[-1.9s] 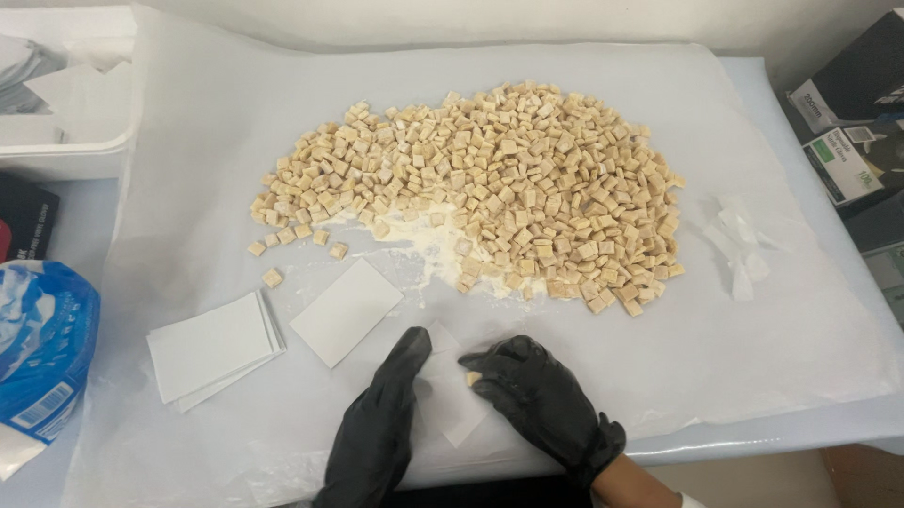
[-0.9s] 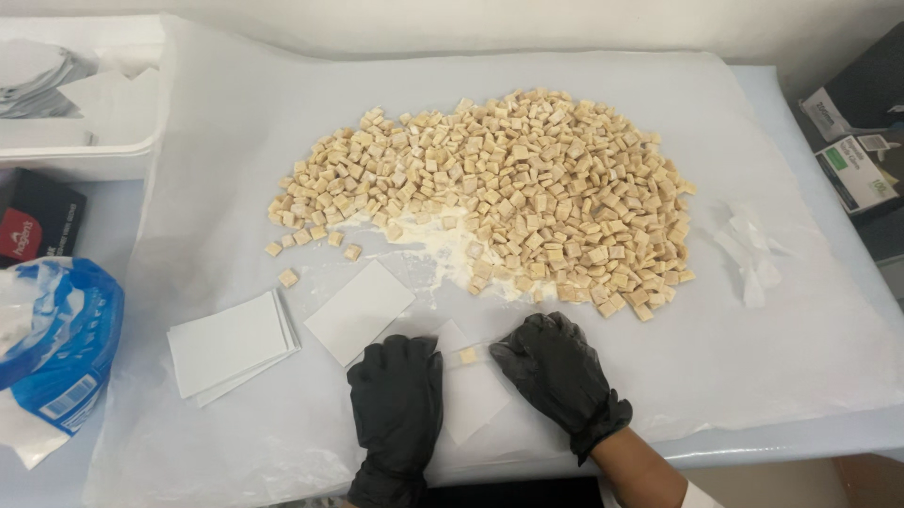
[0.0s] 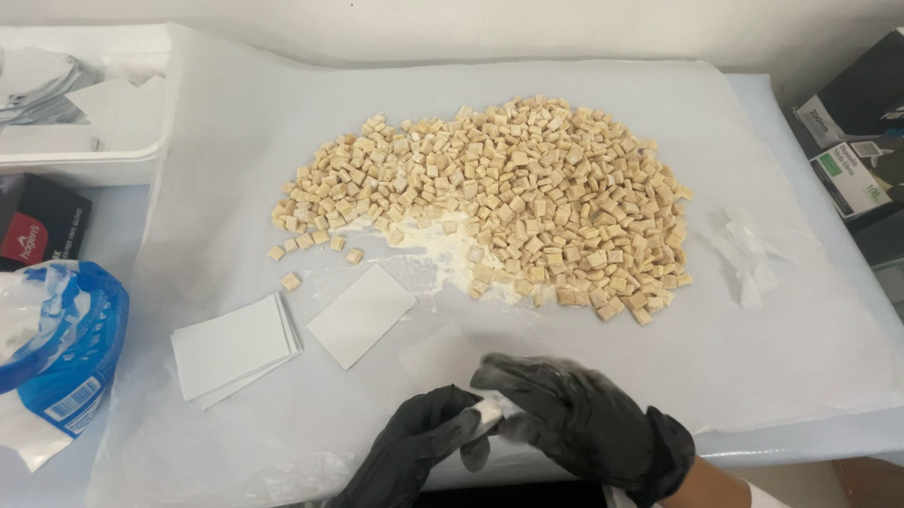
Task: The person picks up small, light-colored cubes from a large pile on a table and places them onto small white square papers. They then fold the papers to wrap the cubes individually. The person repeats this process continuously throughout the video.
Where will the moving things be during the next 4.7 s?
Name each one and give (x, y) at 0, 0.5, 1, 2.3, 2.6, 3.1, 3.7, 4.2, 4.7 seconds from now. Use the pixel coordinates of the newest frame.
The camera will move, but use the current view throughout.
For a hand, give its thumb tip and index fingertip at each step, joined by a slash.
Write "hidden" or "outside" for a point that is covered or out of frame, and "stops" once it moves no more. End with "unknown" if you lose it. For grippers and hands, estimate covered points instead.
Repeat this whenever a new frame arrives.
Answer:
white wrapping paper: hidden (453, 383) (479, 386) (469, 382) (461, 391) (479, 388) (483, 388) (461, 395) (473, 399)
small round paper scrap: hidden hidden hidden hidden hidden hidden (662, 300) (682, 327) (682, 327)
left hand: (472, 423)/(485, 429) (347, 449)/(341, 426) (499, 459)/(497, 401) (449, 396)/(441, 383) (434, 426)/(453, 401) (448, 417)/(442, 398) (448, 424)/(447, 403) (445, 389)/(443, 367) (445, 420)/(460, 399)
right hand: (514, 427)/(495, 390) (508, 342)/(493, 323) (522, 289)/(514, 264) (497, 410)/(487, 384) (484, 412)/(471, 368) (518, 395)/(507, 374) (672, 312)/(679, 297) (476, 406)/(462, 373) (486, 417)/(475, 373)

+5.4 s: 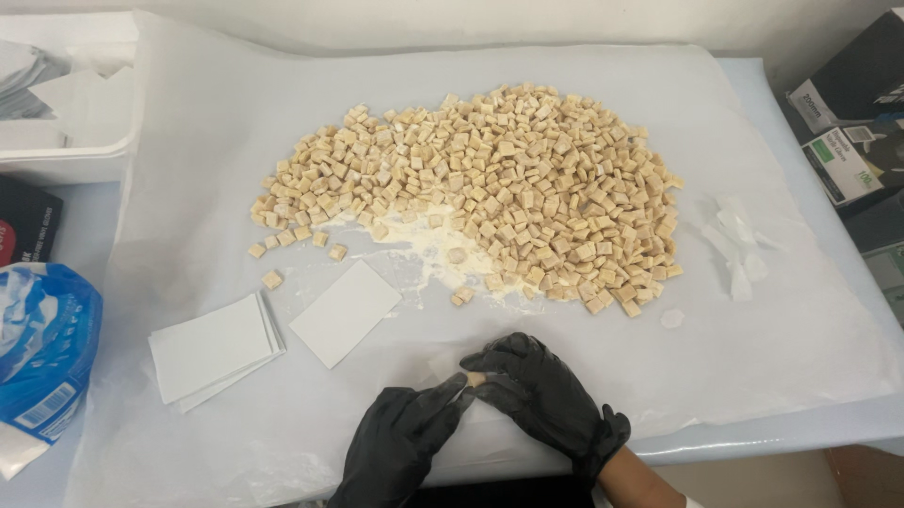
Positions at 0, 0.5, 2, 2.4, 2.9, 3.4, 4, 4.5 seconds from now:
small beige cube: (475, 378) (471, 370) (485, 394) hidden hidden hidden hidden hidden
white wrapping paper: (465, 388) (472, 371) (485, 394) (464, 393) hidden hidden hidden hidden
left hand: (431, 423)/(465, 388) (440, 367)/(441, 360) (468, 397)/(468, 341) (464, 403)/(478, 367) (314, 456)/(307, 423) (426, 389)/(425, 355) (431, 412)/(438, 388) (452, 385)/(441, 373)
right hand: (478, 389)/(468, 360) (503, 350)/(488, 341) (519, 396)/(488, 388) (501, 430)/(482, 400) (500, 308)/(481, 291) (527, 323)/(513, 301) (475, 393)/(459, 358) (508, 387)/(516, 376)

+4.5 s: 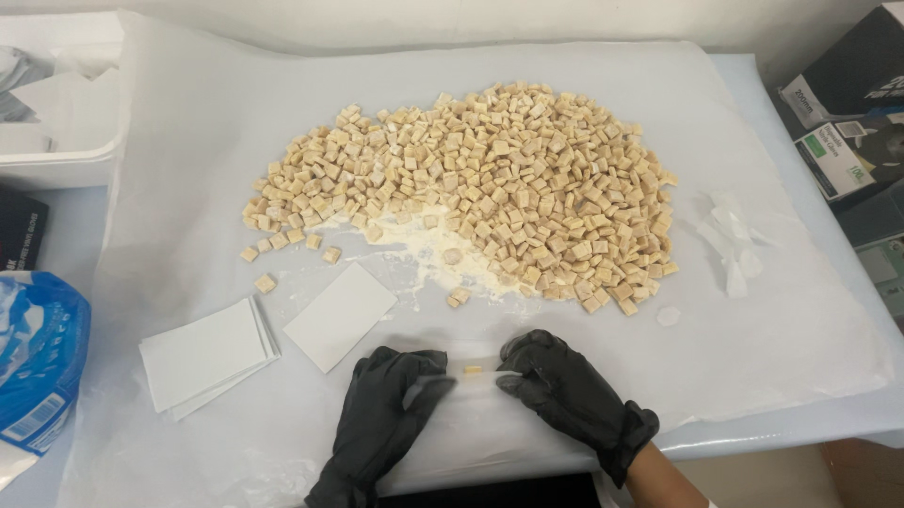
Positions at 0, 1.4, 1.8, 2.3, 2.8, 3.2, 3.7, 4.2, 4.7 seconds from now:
small beige cube: (473, 371) (472, 336) (490, 399) hidden hidden hidden hidden hidden hidden
white wrapping paper: (473, 374) (486, 337) (491, 397) (468, 438) hidden hidden hidden hidden hidden
white wrapping paper: hidden hidden hidden hidden (475, 382) (476, 384) (456, 388) (461, 374) (477, 346)
left hand: (449, 386)/(439, 374) (461, 348)/(467, 317) (470, 399)/(471, 383) (471, 450)/(454, 435) (416, 394)/(427, 348) (436, 386)/(427, 360) (411, 409)/(444, 360) (438, 365)/(436, 358) (466, 359)/(467, 340)
right hand: (506, 386)/(514, 376) (510, 334)/(511, 324) (516, 417)/(493, 405) (474, 414)/(453, 404) (507, 268)/(507, 254) (509, 273)/(512, 251) (473, 395)/(461, 361) (476, 386)/(460, 360) (495, 347)/(506, 344)

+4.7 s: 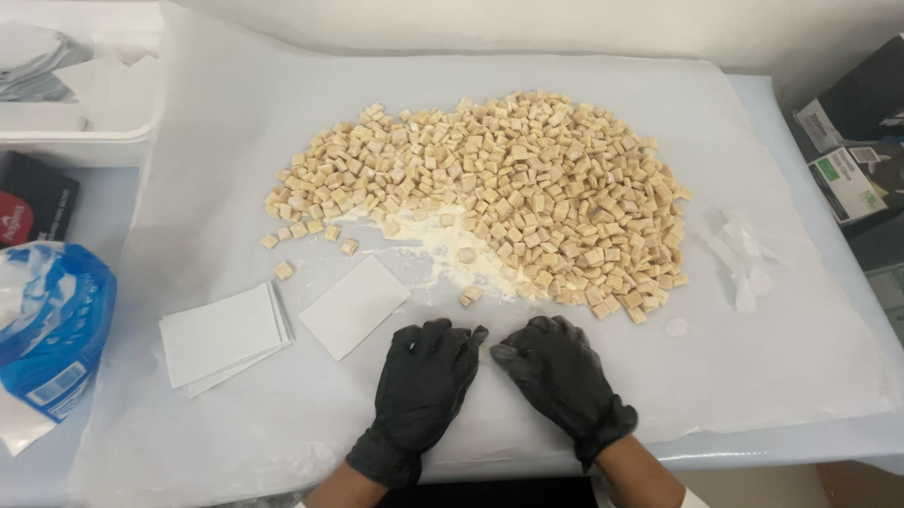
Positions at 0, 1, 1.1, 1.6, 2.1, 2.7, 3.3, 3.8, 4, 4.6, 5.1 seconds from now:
white wrapping paper: (483, 347) (452, 430) hidden hidden hidden hidden hidden hidden hidden hidden hidden
small beige cube: hidden hidden hidden hidden (472, 377) (472, 355) (499, 374) (474, 388) hidden hidden hidden
white wrapping paper: hidden hidden (480, 383) (480, 380) (467, 388) (470, 352) (507, 377) (473, 388) hidden hidden hidden
small beige cube: hidden hidden hidden hidden hidden hidden hidden (470, 293) (470, 293) (485, 343) (459, 375)
left hand: (472, 359)/(474, 341) (419, 440)/(410, 426) (345, 465)/(325, 423) (437, 387)/(431, 362) (419, 419)/(455, 386) (451, 363)/(441, 346) (472, 381)/(485, 357) (454, 393)/(452, 383) (405, 437)/(402, 409) (435, 413)/(420, 367) (415, 417)/(440, 385)
right hand: (501, 349)/(512, 347) (480, 413)/(460, 395) (509, 343)/(488, 327) (523, 338)/(511, 319) (484, 394)/(468, 363) (488, 363)/(492, 351) (529, 365)/(513, 353) (489, 393)/(466, 370) (477, 370)/(453, 356) (491, 357)/(476, 340) (467, 390)/(458, 365)

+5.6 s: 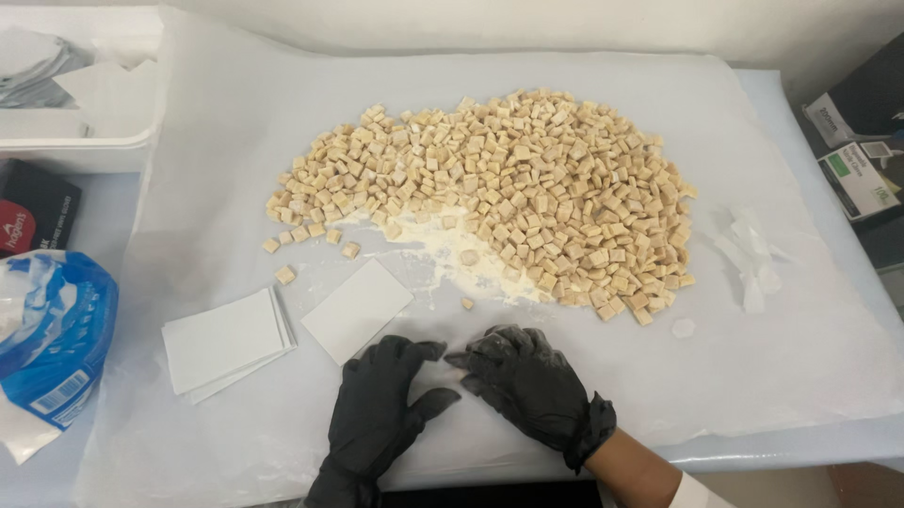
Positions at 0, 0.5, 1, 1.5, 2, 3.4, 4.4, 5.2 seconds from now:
small beige cube: (455, 370) (470, 343) (483, 408) (433, 427) (411, 411) (381, 420) hidden hidden
white wrapping paper: (448, 371) (485, 340) (484, 407) (442, 433) (420, 416) (392, 414) hidden hidden
thin stack of white papers: (357, 310) (357, 310) (357, 310) (357, 310) (357, 310) (357, 310) (362, 298) (451, 391)
left hand: (443, 383)/(432, 352) (449, 364)/(457, 333) (465, 409)/(473, 427) (421, 421)/(415, 410) (395, 403)/(397, 392) (351, 395)/(345, 386) (355, 327)/(353, 304) (428, 402)/(424, 384)
right hand: (468, 383)/(457, 357) (516, 342)/(524, 335) (509, 419)/(490, 380) (496, 429)/(463, 427) (457, 298)/(437, 273) (482, 223)/(481, 198) (500, 342)/(482, 325) (477, 397)/(463, 371)

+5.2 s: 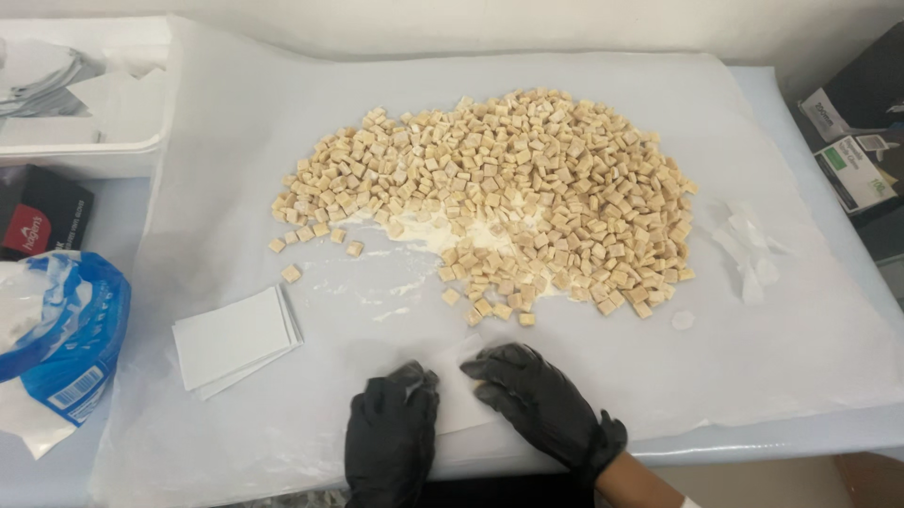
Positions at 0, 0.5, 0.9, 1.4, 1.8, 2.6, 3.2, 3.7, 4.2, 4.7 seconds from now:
white wrapping paper: hidden (450, 389) (458, 391) (454, 372) (482, 355) (457, 405) hidden hidden hidden hidden
left hand: (432, 399)/(429, 382) (431, 409)/(418, 369) (410, 432)/(452, 398) (456, 393)/(446, 357) (466, 376)/(470, 353) (468, 409)/(479, 391) (345, 431)/(355, 390) (409, 433)/(450, 390) (452, 405)/(433, 377) (439, 386)/(432, 369)
right hand: (481, 393)/(466, 368) (483, 407)/(470, 376) (479, 402)/(464, 375) (477, 395)/(462, 365) (498, 357)/(512, 357) (507, 415)/(481, 394) (505, 318)/(497, 291) (474, 397)/(457, 366) (499, 388)/(505, 381) (501, 389)/(495, 371)

